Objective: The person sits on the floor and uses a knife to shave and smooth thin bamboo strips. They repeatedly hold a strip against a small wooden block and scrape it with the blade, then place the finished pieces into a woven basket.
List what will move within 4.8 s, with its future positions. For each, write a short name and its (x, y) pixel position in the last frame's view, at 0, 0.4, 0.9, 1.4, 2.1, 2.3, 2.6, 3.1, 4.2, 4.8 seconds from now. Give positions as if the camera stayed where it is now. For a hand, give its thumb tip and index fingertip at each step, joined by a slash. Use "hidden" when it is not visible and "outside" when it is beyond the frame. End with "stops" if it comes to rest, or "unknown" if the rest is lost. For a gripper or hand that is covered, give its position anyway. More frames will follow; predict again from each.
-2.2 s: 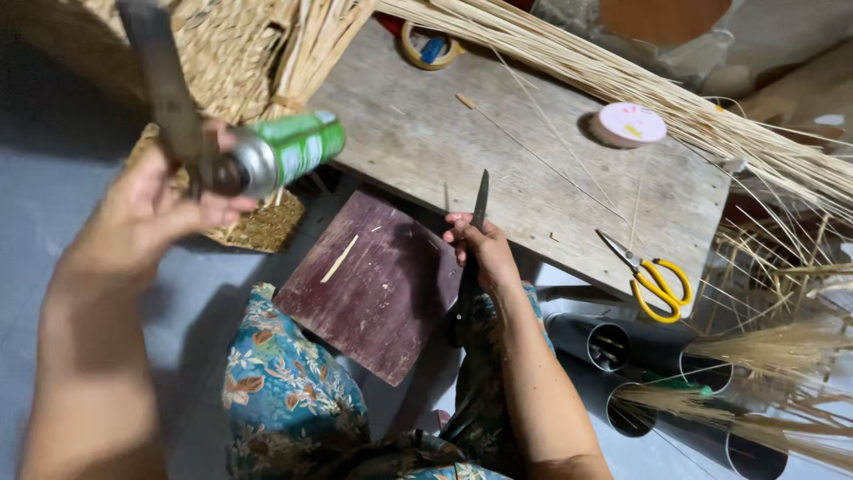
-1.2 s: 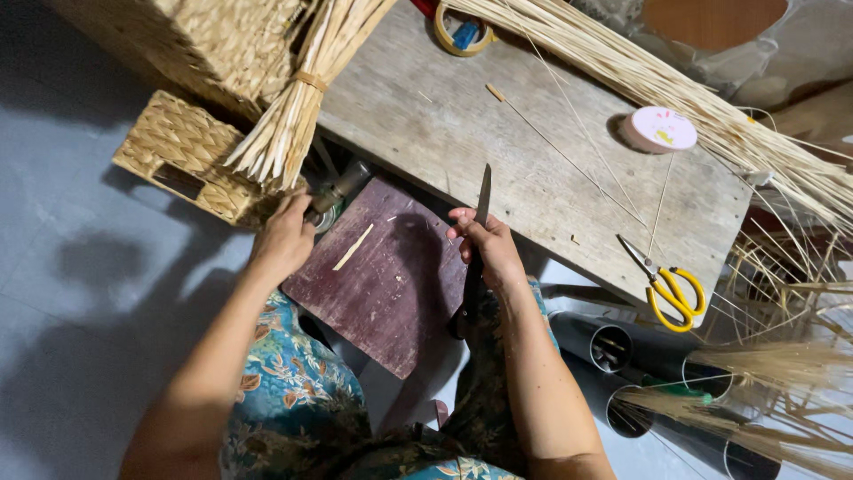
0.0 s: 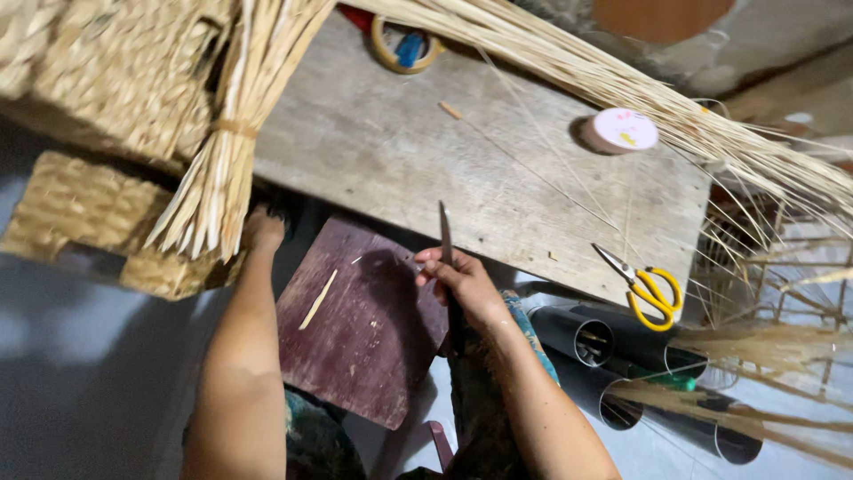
green gas canister with torch head: (275, 217) (272, 223) (294, 246) (294, 246) (294, 246) (294, 246) (294, 246) (294, 246) hidden hidden
black-handled knife: (450, 276) (439, 276) (465, 279) (477, 289) (501, 328) (509, 302) (504, 301) (476, 294) (504, 299) (494, 298)
pink oval brush: (621, 131) (621, 131) (621, 131) (621, 131) (630, 146) (622, 140) (439, 122) (280, 90) (295, 94) (295, 94)
loose bunch of thin bamboo strips: (613, 91) (613, 91) (613, 91) (613, 91) (613, 91) (613, 91) (613, 91) (613, 91) (577, 130) (583, 152)
left hand: (280, 206)/(268, 195) (281, 219)/(248, 204) (309, 254)/(281, 229) (539, 205)/(545, 171) (640, 172)/(663, 109) (629, 180)/(633, 115) (473, 151)/(439, 107) (326, 120)/(247, 76) (471, 90)/(483, 75) (466, 136)/(488, 103)
right hand: (429, 263)/(419, 260) (417, 264)/(408, 261) (445, 261)/(436, 259) (472, 264)/(457, 255) (497, 272)/(489, 269) (505, 276)/(492, 268) (498, 276)/(485, 267) (469, 270)/(455, 264) (495, 275)/(480, 270) (484, 275)/(471, 269)

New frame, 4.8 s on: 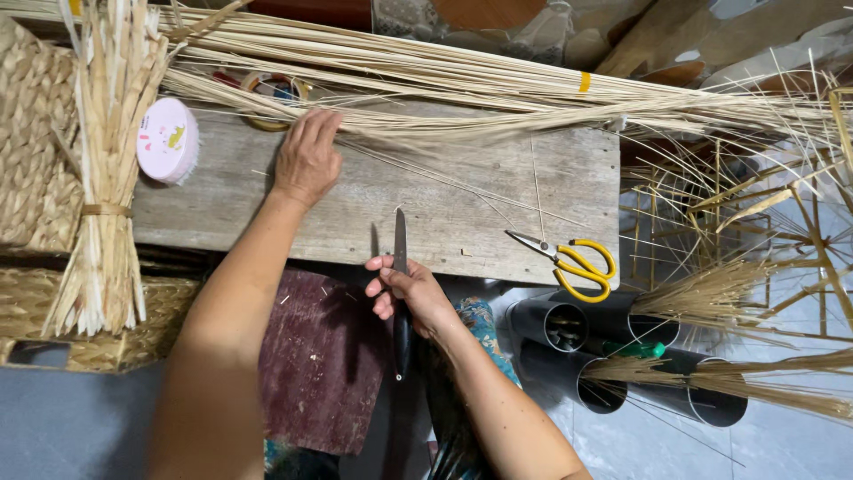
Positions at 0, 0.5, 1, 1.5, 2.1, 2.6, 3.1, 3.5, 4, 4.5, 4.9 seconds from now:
black-handled knife: (400, 291) (390, 294) (386, 291) (384, 292) (385, 291) (387, 291) (399, 296) (396, 320) (389, 351) (371, 329) (362, 339)
loose bunch of thin bamboo strips: (460, 128) (454, 102) (458, 108) (457, 132) (474, 69) (457, 170) (450, 181) (448, 184) (455, 186) (445, 179) (447, 181)
left hand: (333, 141)/(339, 105) (305, 86)/(308, 76) (350, 121)/(338, 88) (360, 161)/(344, 123) (429, 49)/(431, 42) (336, 207)/(333, 182) (237, 240)/(231, 232) (257, 220)/(258, 225) (248, 245)/(248, 233) (283, 209)/(284, 210) (267, 243)/(262, 240)
right hand: (384, 270)/(372, 267) (375, 271)/(362, 270) (370, 273)/(358, 270) (369, 272)/(355, 269) (369, 270)/(357, 267) (372, 269)/(360, 268) (387, 273)/(377, 264) (381, 296)/(369, 288) (372, 326)/(359, 317) (354, 304)/(345, 298) (346, 315)/(335, 309)

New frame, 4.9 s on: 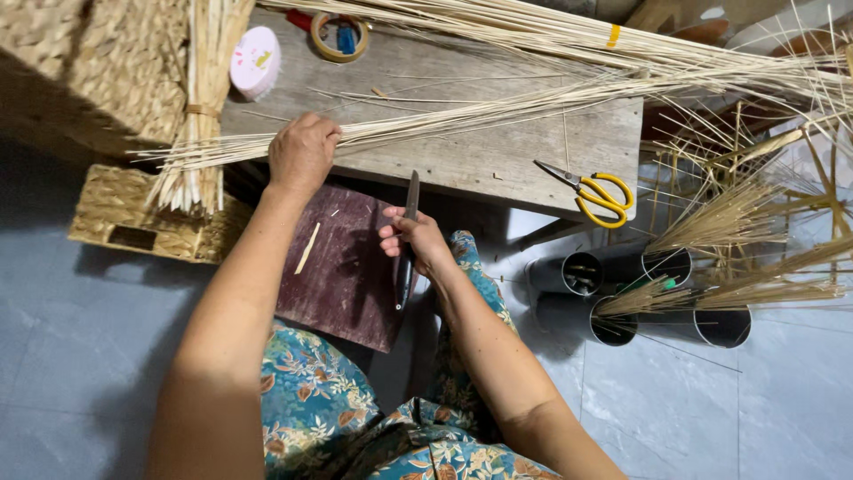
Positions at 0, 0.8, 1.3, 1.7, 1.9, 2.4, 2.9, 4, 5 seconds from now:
black-handled knife: (407, 239) (425, 270) (434, 285) (439, 336) (421, 369) (368, 474) (468, 436) outside outside
single long thin bamboo strip: hidden hidden hidden (329, 190) (123, 291) (428, 277) (513, 342) (479, 401) (473, 403)
left hand: (339, 135)/(337, 132) (329, 158)/(326, 151) (307, 155)/(308, 147) (140, 374)/(134, 358) outside/(66, 467) (335, 441)/(341, 425) outside/(323, 469) outside outside
right hand: (395, 215)/(385, 210) (413, 243)/(401, 237) (420, 256)/(405, 248) (437, 302)/(411, 298) (398, 360)/(383, 348) outside/(321, 416) (459, 417)/(437, 370) outside outside

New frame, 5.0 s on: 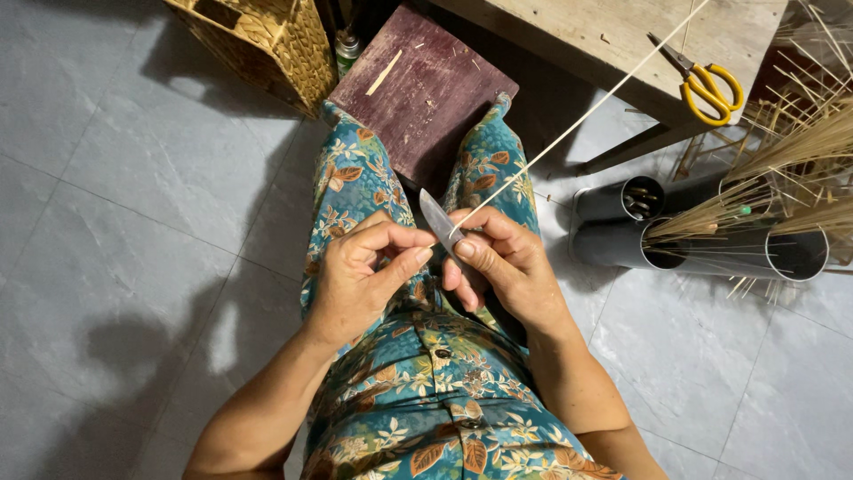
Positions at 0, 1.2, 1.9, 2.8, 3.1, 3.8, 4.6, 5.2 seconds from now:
black-handled knife: (467, 259) (573, 214) (515, 226) (587, 208) (540, 215) (550, 217) (567, 210) (533, 217)
single long thin bamboo strip: (586, 116) (637, 143) (598, 128) (570, 171) (564, 167) (532, 186) (474, 214) (472, 248)
left hand: (426, 254)/(431, 242) (330, 277)/(337, 262) (486, 215)/(489, 204) (350, 231)/(364, 212) (416, 225)/(425, 181) (434, 222)/(443, 215) (387, 248)/(399, 229) (405, 131)/(458, 136)
right hand: (465, 241)/(448, 225) (576, 186)/(566, 169) (511, 205)/(504, 184) (594, 178)/(586, 159) (541, 195)/(534, 170) (555, 195)/(546, 172) (568, 189)/(562, 164) (532, 199)/(526, 172)

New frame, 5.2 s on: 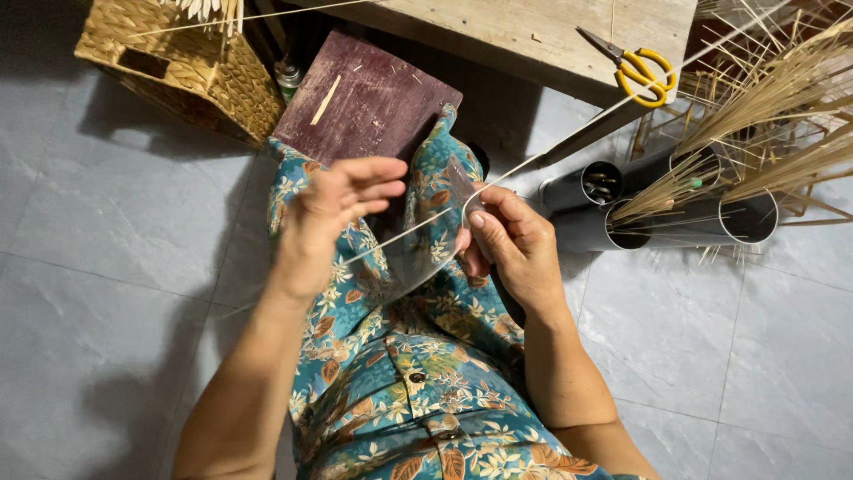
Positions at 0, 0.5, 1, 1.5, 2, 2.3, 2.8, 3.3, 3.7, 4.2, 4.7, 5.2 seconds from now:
black-handled knife: (481, 233) (470, 229) (467, 238) (525, 215) (575, 208) (594, 204) (564, 218) (461, 225) (491, 220) (785, 279) (804, 294) (774, 336)
single long thin bamboo strip: (426, 273) (419, 297) (424, 223) (398, 235) (314, 252) (254, 262) (292, 224) (408, 222) (399, 210) (263, 168) (297, 183) (319, 197)
thin bamboo shaving: hidden hidden hidden hidden hidden hidden hidden (485, 125) (448, 203) (603, 166) (728, 137) hidden
left hand: (325, 177)/(388, 167) (445, 238)/(434, 189) (428, 224)/(424, 222) (377, 247)/(377, 241) (281, 265)/(284, 253) (231, 272)/(234, 259) (275, 242)/(285, 232) (404, 229)/(400, 220) (400, 215)/(406, 218) (269, 188)/(278, 184) (300, 201)/(309, 196) (319, 211)/(327, 206)
right hand: (476, 216)/(467, 189) (465, 213)/(459, 187) (467, 221)/(456, 197) (524, 188)/(516, 169) (582, 171)/(577, 149) (606, 169)/(604, 146) (566, 181)/(560, 167) (424, 207)/(430, 209) (467, 194)/(465, 197) (851, 254)/(831, 268) (852, 284)/(844, 298) (840, 310)/(833, 314)

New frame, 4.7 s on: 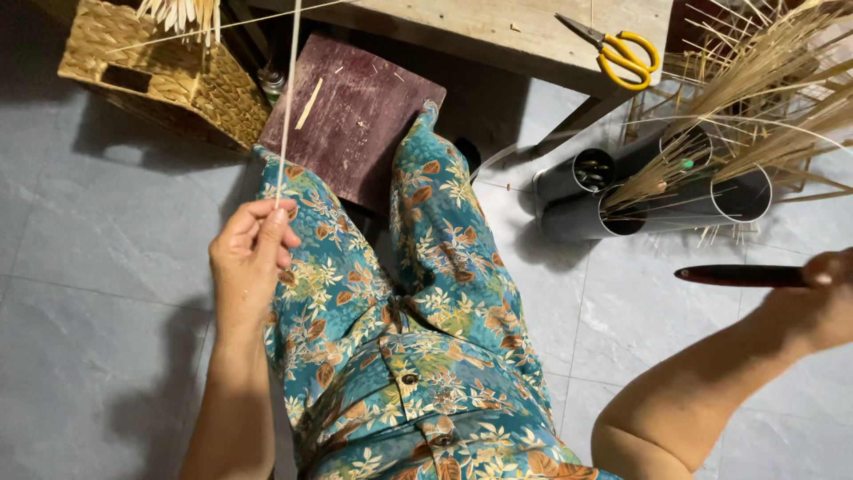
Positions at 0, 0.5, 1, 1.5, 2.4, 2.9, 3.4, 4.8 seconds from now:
black-handled knife: (806, 276) (779, 320) (546, 289) (514, 274) (422, 229) (484, 262) (573, 228) (517, 216)
single long thin bamboo strip: (279, 193) (303, 205) (337, 218) (341, 217) (392, 200) (310, 183) (368, 192) (313, 195)
thin bamboo shaving: (720, 119) hidden hidden hidden (483, 236) (403, 229) (491, 201) hidden
left hand: (282, 211)/(292, 205) (304, 220)/(312, 214) (337, 231)/(343, 224) (338, 233)/(344, 226) (396, 241)/(399, 238) (317, 203)/(331, 206) (373, 200)/(380, 200) (309, 208)/(321, 200)
right hand: outside/(848, 278) (846, 290)/(838, 295) (521, 259)/(519, 256) (497, 364)/(502, 364) (396, 233)/(398, 218) (454, 255)/(450, 246) (543, 204)/(542, 211) (496, 200)/(487, 195)

